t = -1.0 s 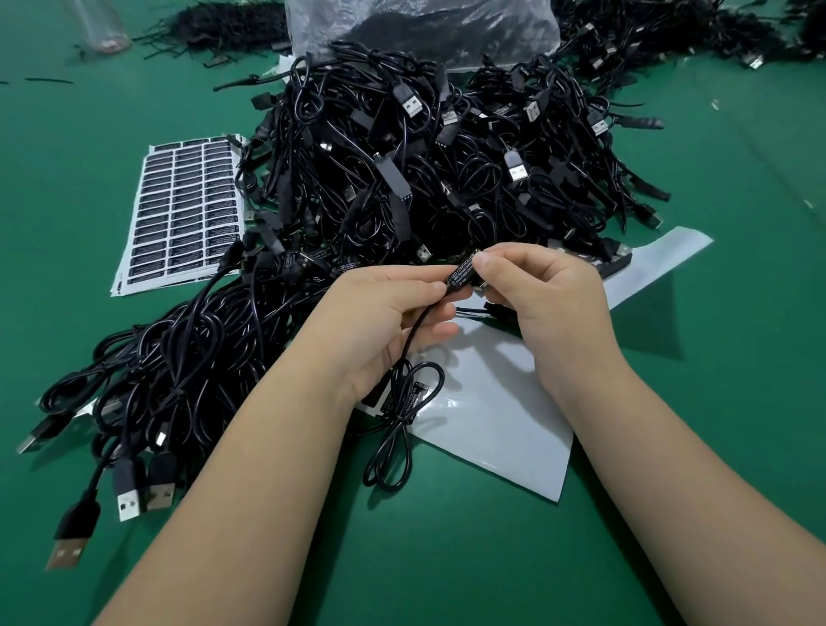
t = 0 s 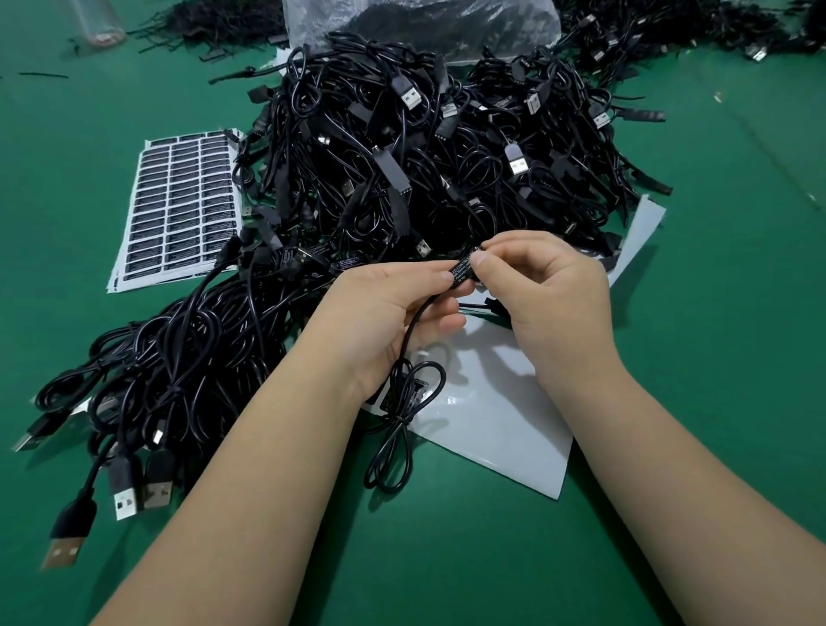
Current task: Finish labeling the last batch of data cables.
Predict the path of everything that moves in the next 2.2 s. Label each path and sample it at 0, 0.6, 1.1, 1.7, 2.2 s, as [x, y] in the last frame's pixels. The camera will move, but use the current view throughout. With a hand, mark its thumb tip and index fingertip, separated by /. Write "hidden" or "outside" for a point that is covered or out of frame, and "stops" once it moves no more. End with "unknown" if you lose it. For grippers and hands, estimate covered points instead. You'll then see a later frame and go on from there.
coiled black data cable: [404, 387] [426, 403] [422, 395] [422, 392] [421, 405]
left hand: [450, 280]/[467, 273] [460, 275]/[481, 261] [451, 275]/[470, 264] [457, 276]/[482, 262] [467, 273]/[475, 266]
right hand: [473, 254]/[472, 264] [487, 249]/[492, 261] [513, 228]/[508, 233] [474, 248]/[476, 232] [482, 256]/[472, 252]

